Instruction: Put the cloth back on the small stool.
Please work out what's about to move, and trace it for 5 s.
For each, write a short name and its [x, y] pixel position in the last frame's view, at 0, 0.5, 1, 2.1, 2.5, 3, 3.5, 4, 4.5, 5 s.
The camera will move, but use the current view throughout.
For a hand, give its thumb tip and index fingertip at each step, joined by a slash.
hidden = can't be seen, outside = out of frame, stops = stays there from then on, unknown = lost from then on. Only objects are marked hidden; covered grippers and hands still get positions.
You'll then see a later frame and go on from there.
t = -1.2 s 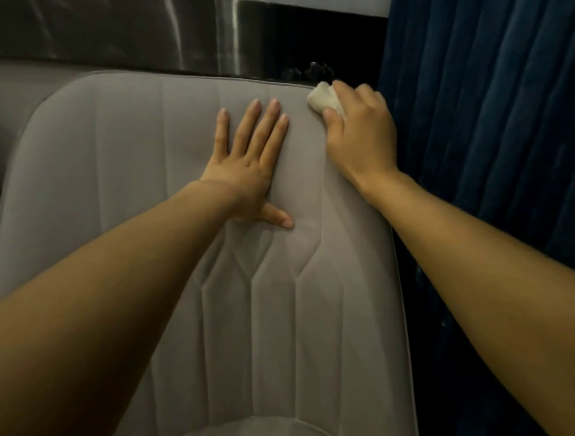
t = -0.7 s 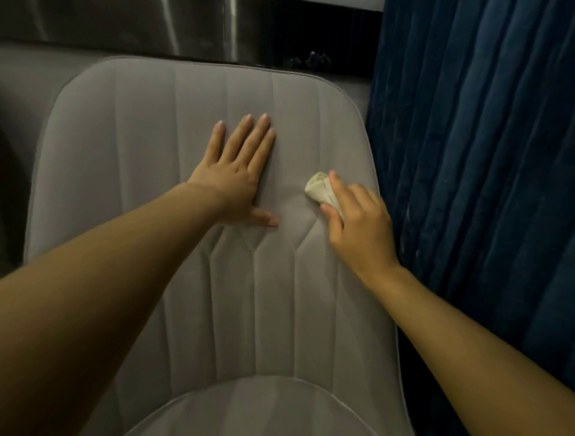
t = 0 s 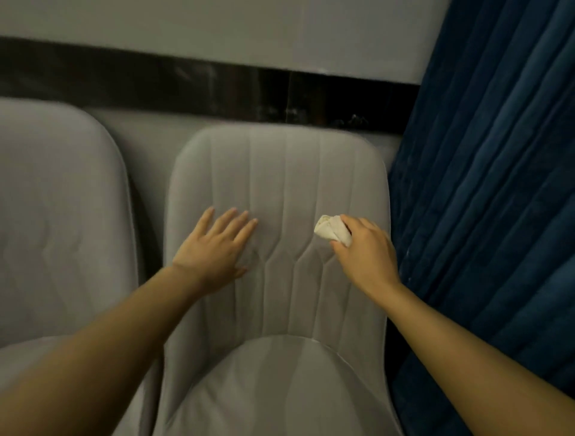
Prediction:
white folded cloth: [334, 230] outside hidden hidden hidden hidden hidden hidden hidden hidden
left hand: [252, 262]/[256, 209] outside unknown
right hand: [335, 233]/[336, 218] outside unknown

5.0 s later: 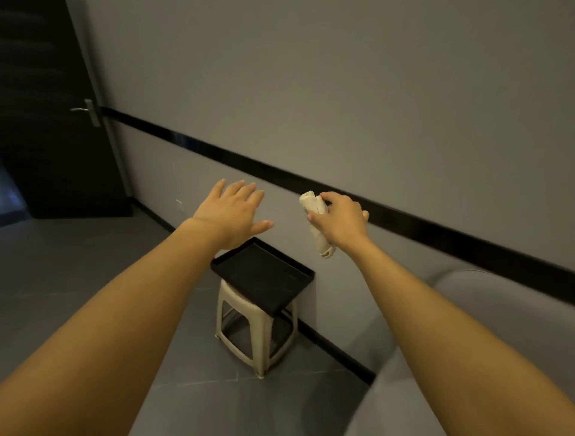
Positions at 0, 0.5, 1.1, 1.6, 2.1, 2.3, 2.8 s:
white folded cloth: [317, 222] [282, 210] [268, 244] [267, 276] [275, 275] stops
left hand: [272, 219]/[264, 183] [244, 202]/[248, 188] [252, 228]/[257, 223] [253, 255]/[261, 249] [254, 265]/[262, 256] stops
right hand: [306, 209]/[318, 194] [276, 202]/[287, 197] [266, 238]/[273, 238] [268, 269]/[274, 274] [272, 276]/[283, 272] [266, 279]/[278, 273] [263, 275]/[280, 273]

